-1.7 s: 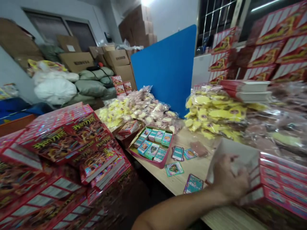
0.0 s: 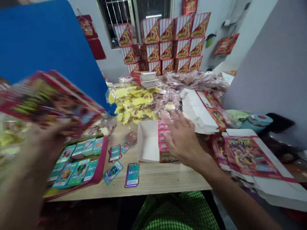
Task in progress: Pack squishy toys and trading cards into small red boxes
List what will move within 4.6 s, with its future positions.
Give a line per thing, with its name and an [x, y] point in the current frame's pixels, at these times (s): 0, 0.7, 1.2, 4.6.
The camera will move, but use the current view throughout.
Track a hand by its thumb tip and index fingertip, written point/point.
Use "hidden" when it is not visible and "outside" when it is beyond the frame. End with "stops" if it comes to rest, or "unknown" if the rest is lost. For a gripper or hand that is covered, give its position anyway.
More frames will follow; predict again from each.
red display carton with white interior: [157, 142] [164, 147] [164, 146] [146, 166]
right hand: [166, 133]/[165, 119] [165, 137]/[164, 126] [166, 135]/[165, 125] [100, 151]/[94, 117]

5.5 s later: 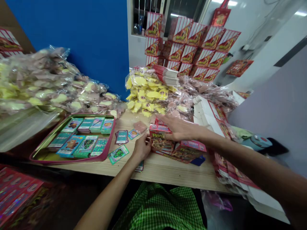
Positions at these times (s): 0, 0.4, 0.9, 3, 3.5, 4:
red display carton with white interior: [177, 144] [178, 138] [179, 137] hidden outside hidden
second bunch of small red boxes: [162, 137] [164, 133] [166, 131] [111, 149] hidden hidden
left hand: [151, 143]/[153, 139] [151, 143]/[154, 139] [151, 148]/[155, 141] [86, 197]/[120, 135] unknown
right hand: [163, 138]/[154, 118] [167, 139]/[156, 125] [163, 142]/[155, 127] unknown

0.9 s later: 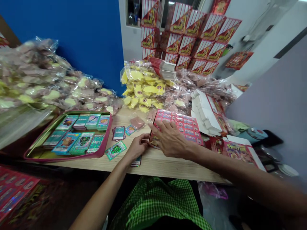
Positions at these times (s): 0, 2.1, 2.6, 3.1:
red display carton with white interior: [175, 132] hidden outside hidden
second bunch of small red boxes: [162, 127] [97, 147] hidden hidden
left hand: [147, 144]/[151, 137] [64, 201]/[110, 132] unknown

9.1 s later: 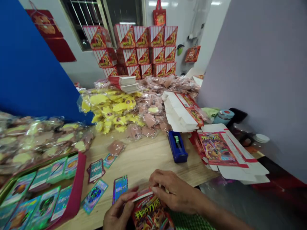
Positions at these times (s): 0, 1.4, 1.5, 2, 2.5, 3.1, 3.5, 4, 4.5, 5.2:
small red box with white flap: [151, 212] [153, 168] [152, 168] [153, 167] [156, 167] [157, 168] [158, 161] [142, 160] [141, 160] [151, 166]
right hand: [153, 188]/[154, 193] [181, 150]/[181, 153] [181, 150]/[182, 153] [185, 161]/[187, 166] [169, 173]/[158, 159] [159, 173]/[161, 147] [156, 169]/[161, 146] [177, 161]/[169, 158] [154, 161]/[158, 161] unknown

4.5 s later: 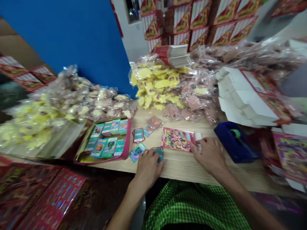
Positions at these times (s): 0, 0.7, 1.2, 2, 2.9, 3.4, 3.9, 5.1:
small red box with white flap: [179, 139] [192, 149] stops
blue trading card: [99, 148] [99, 148] [96, 148] [84, 145] [164, 132] [166, 132] [161, 132] [161, 132]
teal trading card: [149, 130] [149, 130] [149, 130] [149, 130] [149, 130] hidden hidden [158, 123]
left hand: [161, 161]/[160, 159] [190, 137]/[189, 132] [96, 153]/[102, 140] [90, 145]/[86, 139] [145, 131]/[145, 129] [158, 134]/[154, 130] [154, 134]/[150, 131] [153, 123]/[151, 127]

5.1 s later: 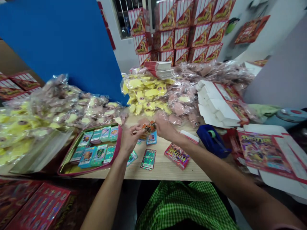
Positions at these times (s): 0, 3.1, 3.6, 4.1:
small red box with white flap: [180, 151] hidden [187, 150] [182, 147]
teal trading card: [149, 128] hidden [143, 136] [143, 136]
bagged pink squishy toy: hidden hidden [219, 128] [200, 139]

